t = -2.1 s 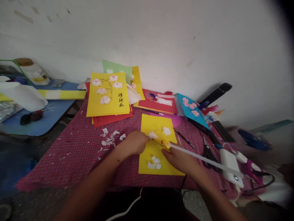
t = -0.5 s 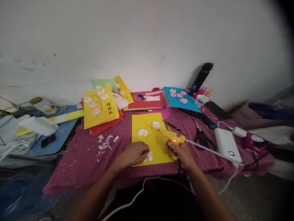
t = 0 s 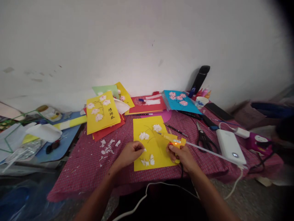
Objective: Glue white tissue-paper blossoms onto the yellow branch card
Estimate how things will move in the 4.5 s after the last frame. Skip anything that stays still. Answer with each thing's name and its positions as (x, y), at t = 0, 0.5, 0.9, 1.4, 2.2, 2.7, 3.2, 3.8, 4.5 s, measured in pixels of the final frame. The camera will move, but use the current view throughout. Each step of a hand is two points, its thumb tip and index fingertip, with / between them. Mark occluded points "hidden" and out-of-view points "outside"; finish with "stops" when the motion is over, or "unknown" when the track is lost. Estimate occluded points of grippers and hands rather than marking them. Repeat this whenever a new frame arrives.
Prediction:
white tissue petal: (145, 150) (142, 142) (142, 140) (144, 139) (144, 141) (144, 139) stops
left hand: (143, 150)/(144, 151) (139, 144)/(141, 146) (141, 142)/(143, 144) (143, 143)/(145, 144) (142, 148)/(145, 145) (142, 147)/(144, 144) (142, 145)/(144, 143) stops

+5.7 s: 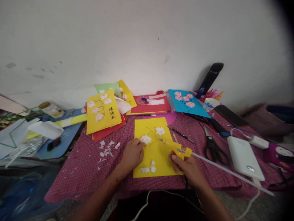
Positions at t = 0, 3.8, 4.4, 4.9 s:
small pile of white tissue petals: (149, 168) (148, 172) (136, 166) (135, 164)
left hand: (142, 149)/(145, 147) (149, 180)/(152, 181) (135, 160)/(142, 164) (133, 161)/(137, 159)
right hand: (173, 155)/(171, 159) (174, 155)/(171, 152) (173, 156)/(171, 153) (172, 157)/(170, 155)

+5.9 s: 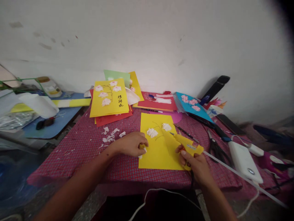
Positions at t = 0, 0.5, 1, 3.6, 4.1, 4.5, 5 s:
yellow hot glue gun: (189, 147) (189, 147) (174, 146) (165, 142) (164, 141) (173, 134) (192, 143)
white tissue petal: (145, 150) (146, 147) (147, 138) (147, 140) (147, 140) (147, 139) (151, 142)
left hand: (145, 151)/(148, 148) (143, 146)/(145, 149) (145, 139)/(147, 141) (143, 143)/(146, 143) (144, 142)/(146, 143) (144, 142)/(147, 143) (152, 143)/(151, 144)
right hand: (182, 151)/(178, 150) (182, 151)/(178, 151) (170, 151)/(176, 161) (166, 149)/(171, 154) (165, 149)/(167, 151) (171, 143)/(171, 144) (186, 145)/(181, 152)

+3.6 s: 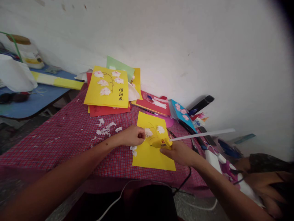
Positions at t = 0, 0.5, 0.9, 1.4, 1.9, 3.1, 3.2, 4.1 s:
yellow hot glue gun: (162, 143) (161, 142) (173, 137) (184, 147) stops
white tissue petal: (145, 139) (144, 139) (145, 138) (149, 142) (157, 146) (155, 146) (155, 146) (158, 145)
left hand: (141, 141)/(144, 142) (141, 141)/(143, 142) (142, 141)/(144, 141) (150, 142)/(148, 143) (154, 145)/(154, 148) (153, 143)/(151, 146) (153, 143)/(151, 146) (160, 143)/(155, 145)
right hand: (162, 149)/(165, 155) (162, 150)/(162, 152) (170, 145)/(169, 146) (179, 148)/(173, 154) (178, 149)/(173, 156) stops

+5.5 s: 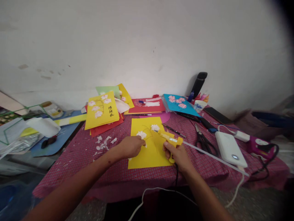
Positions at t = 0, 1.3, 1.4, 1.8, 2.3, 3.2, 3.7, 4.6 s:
yellow hot glue gun: (171, 141) (171, 140) (171, 140) (171, 141) (172, 140) (171, 140) (170, 140) (153, 141)
white tissue petal: hidden hidden hidden hidden hidden (133, 146) (136, 140) (141, 147)
left hand: (139, 146)/(145, 146) (140, 146)/(146, 146) (140, 147)/(146, 146) (138, 145)/(144, 145) (127, 148)/(131, 146) (132, 147)/(132, 147) (137, 141)/(134, 141) (140, 148)/(139, 148)
right hand: (165, 142)/(164, 150) (165, 143)/(164, 151) (165, 143)/(164, 151) (165, 143)/(164, 151) (165, 143)/(164, 150) (164, 142)/(163, 149) (164, 143)/(162, 149) (142, 147)/(145, 146)

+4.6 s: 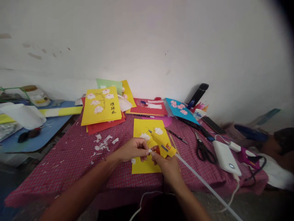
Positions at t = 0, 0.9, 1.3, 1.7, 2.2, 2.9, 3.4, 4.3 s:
yellow hot glue gun: (164, 145) (166, 146) (174, 152) (169, 152) (168, 152) (168, 152) (174, 149) (188, 148)
left hand: (151, 153)/(147, 153) (151, 151)/(148, 150) (146, 147)/(146, 148) (145, 148)/(145, 148) (145, 148)/(146, 149) (146, 148)/(146, 148) (146, 148)/(145, 148) (154, 145)/(155, 147)
right hand: (152, 152)/(154, 150) (157, 151)/(157, 151) (171, 157)/(174, 167) (166, 156)/(169, 164) (165, 156)/(164, 160) (165, 157)/(164, 159) (171, 151)/(171, 162) (185, 149)/(180, 156)

